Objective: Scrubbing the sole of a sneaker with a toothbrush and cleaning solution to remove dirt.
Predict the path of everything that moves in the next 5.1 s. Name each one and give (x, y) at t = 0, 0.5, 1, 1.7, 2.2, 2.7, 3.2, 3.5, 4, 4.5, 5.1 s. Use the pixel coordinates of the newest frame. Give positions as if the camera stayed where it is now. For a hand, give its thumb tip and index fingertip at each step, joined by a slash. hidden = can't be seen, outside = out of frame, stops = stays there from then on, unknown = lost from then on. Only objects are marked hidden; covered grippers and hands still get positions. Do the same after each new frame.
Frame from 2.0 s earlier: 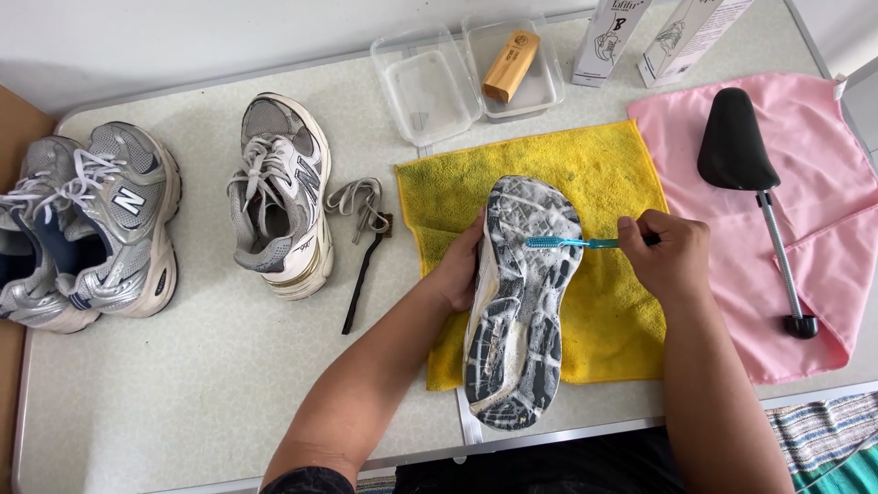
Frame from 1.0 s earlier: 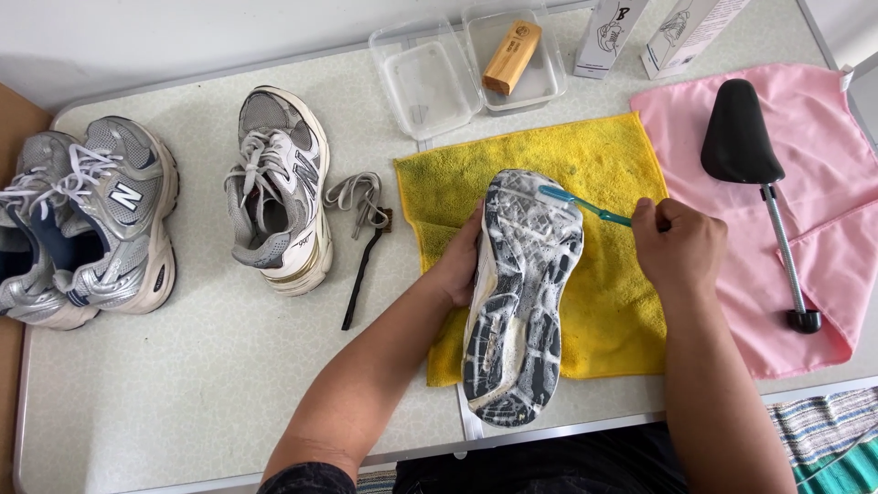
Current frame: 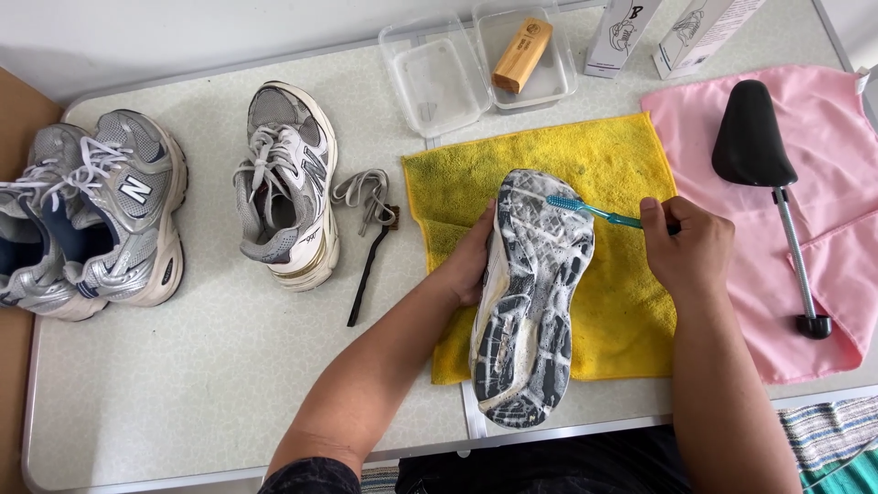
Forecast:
teal toothbrush: (610, 215) (609, 215) (605, 195) (584, 194) (622, 195) (593, 211) (600, 204) (601, 202) (603, 207) (604, 196) (599, 202)
right hand: (649, 200)/(674, 241) (645, 200)/(668, 239) (646, 179)/(660, 215) (611, 186)/(629, 210) (644, 202)/(652, 206) (613, 215)/(623, 224) (623, 204)/(624, 225) (622, 204)/(629, 226) (622, 207)/(638, 219) (624, 198)/(641, 219) (620, 205)/(634, 219)

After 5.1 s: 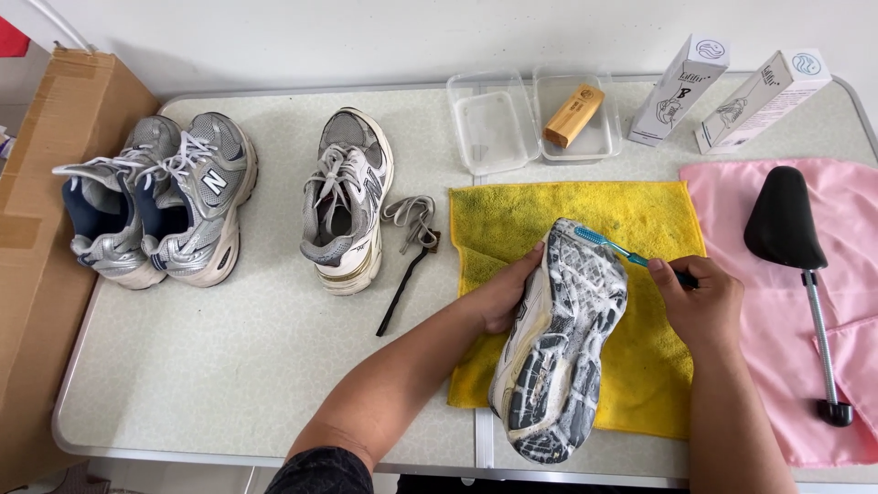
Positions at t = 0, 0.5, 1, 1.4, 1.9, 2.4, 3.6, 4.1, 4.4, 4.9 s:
teal toothbrush: (632, 257) (622, 263) (621, 265) (632, 289) (626, 302) (618, 306) (623, 298) (621, 301) (619, 297) (618, 314)
right hand: (653, 262)/(665, 278) (644, 269)/(656, 277) (642, 271)/(653, 279) (659, 267)/(684, 302) (654, 275)/(668, 300) (645, 279)/(660, 305) (652, 271)/(657, 291) (657, 270)/(666, 304) (653, 272)/(663, 303) (632, 284)/(646, 297)

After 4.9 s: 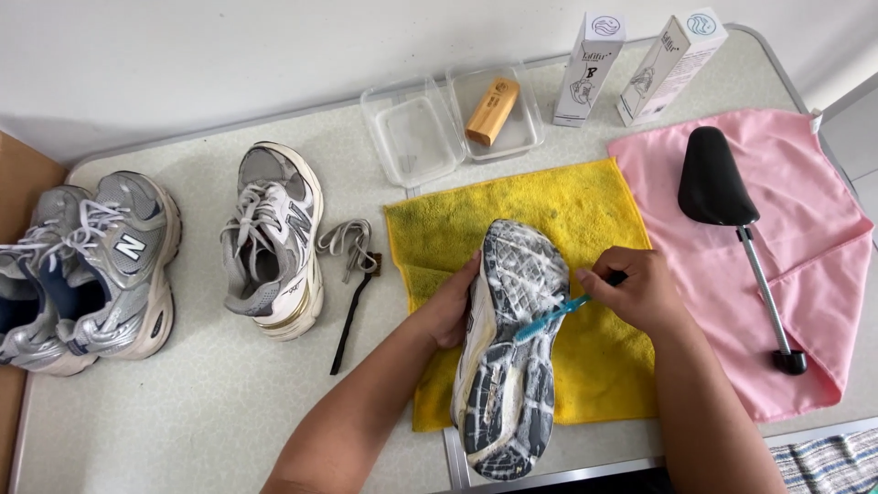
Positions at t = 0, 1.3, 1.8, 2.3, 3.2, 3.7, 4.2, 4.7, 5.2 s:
teal toothbrush: (568, 306) (562, 266) (578, 287) (590, 313) (601, 279) (574, 261) (588, 282) (586, 286) (583, 276)
right hand: (575, 273)/(592, 283) (590, 251)/(595, 251) (602, 290)/(613, 292) (612, 327)/(628, 346) (629, 288)/(649, 317) (601, 267)/(629, 296) (612, 294)/(613, 314) (602, 304)/(602, 311) (592, 304)/(600, 311)

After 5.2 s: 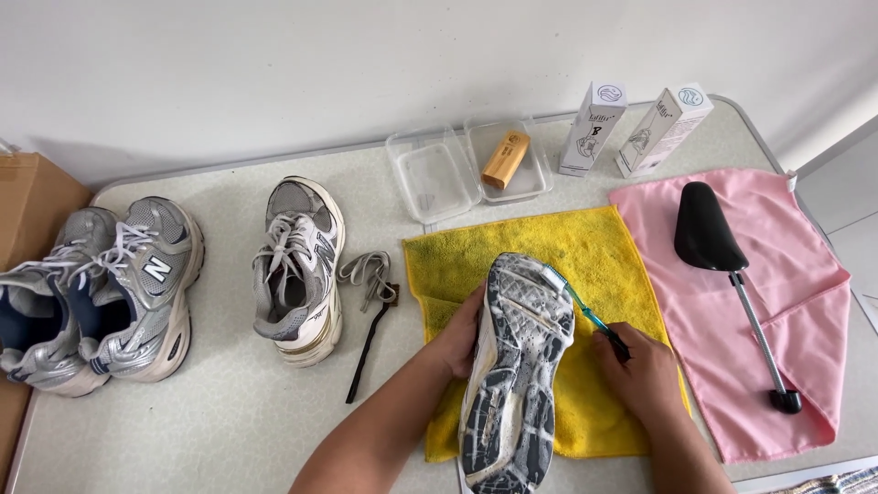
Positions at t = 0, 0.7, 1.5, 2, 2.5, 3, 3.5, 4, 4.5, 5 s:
teal toothbrush: (587, 312) (747, 304) (712, 300) (672, 305) (645, 305) (636, 307) (622, 308) (622, 310) (617, 309) (604, 325)
right hand: (596, 339)/(604, 345) (709, 328)/(690, 333) (699, 336)/(668, 335) (688, 338)/(650, 340) (668, 332)/(636, 340) (662, 330)/(631, 339) (651, 329)/(623, 339) (663, 330)/(624, 341) (657, 328)/(621, 340) (645, 328)/(618, 347)

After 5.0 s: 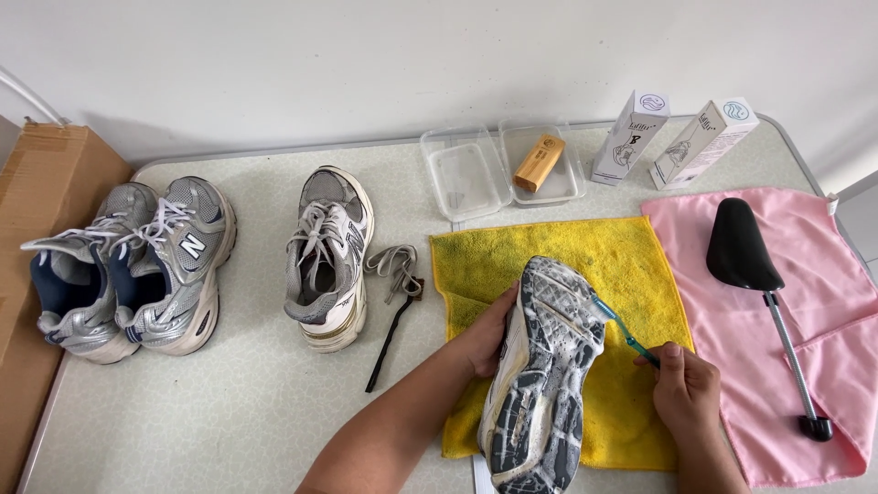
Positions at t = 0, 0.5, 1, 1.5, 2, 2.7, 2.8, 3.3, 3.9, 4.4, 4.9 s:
teal toothbrush: (628, 336) (620, 340) (613, 347) (612, 347) (610, 346) (611, 351) (610, 351) (610, 344) (610, 346) (625, 336) (612, 344)
right hand: (671, 342)/(641, 359) (654, 342)/(665, 385) (645, 345)/(643, 380) (643, 346)/(634, 374) (641, 347)/(633, 374) (641, 350)/(631, 374) (641, 350)/(633, 375) (641, 348)/(648, 383) (633, 349)/(642, 379) (655, 340)/(669, 379) (649, 349)/(658, 390)

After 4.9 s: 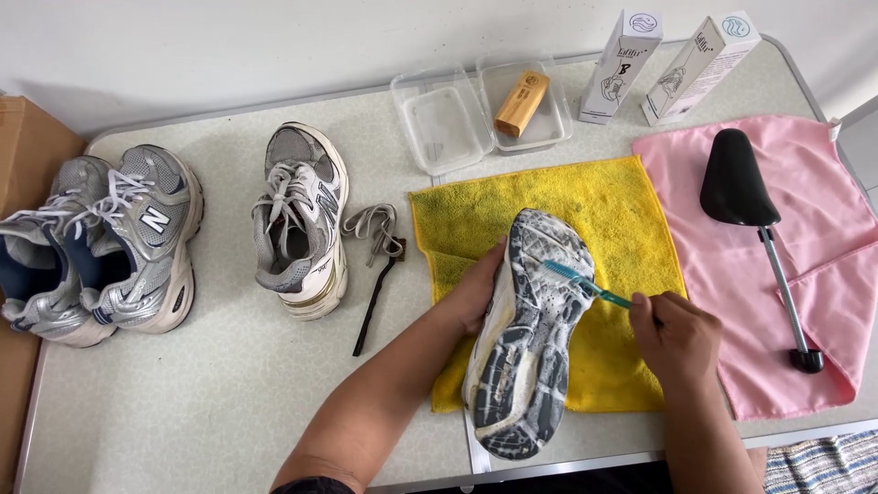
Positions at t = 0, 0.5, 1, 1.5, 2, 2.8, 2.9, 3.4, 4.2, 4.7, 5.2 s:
teal toothbrush: (604, 294) (598, 324) (608, 321) (586, 307) (556, 307) (557, 313) (561, 305) (569, 289) (536, 290) (555, 275) (584, 271)
left hand: (506, 235)/(540, 262) (507, 233)/(547, 252) (513, 235)/(553, 259) (513, 238)/(557, 260) (510, 232)/(553, 255) (515, 242)/(546, 268) (515, 242)/(546, 271) (517, 240)/(551, 269) (515, 244)/(546, 272) (511, 243)/(549, 268) (510, 241)/(551, 268)
right hand: (642, 296)/(651, 336) (629, 328)/(645, 347) (642, 312)/(642, 309) (628, 254)/(632, 268) (567, 255)/(562, 259) (572, 254)/(558, 258) (576, 245)/(563, 251) (580, 233)/(568, 229) (554, 241)/(544, 233) (580, 223)/(570, 213) (597, 221)/(594, 208)

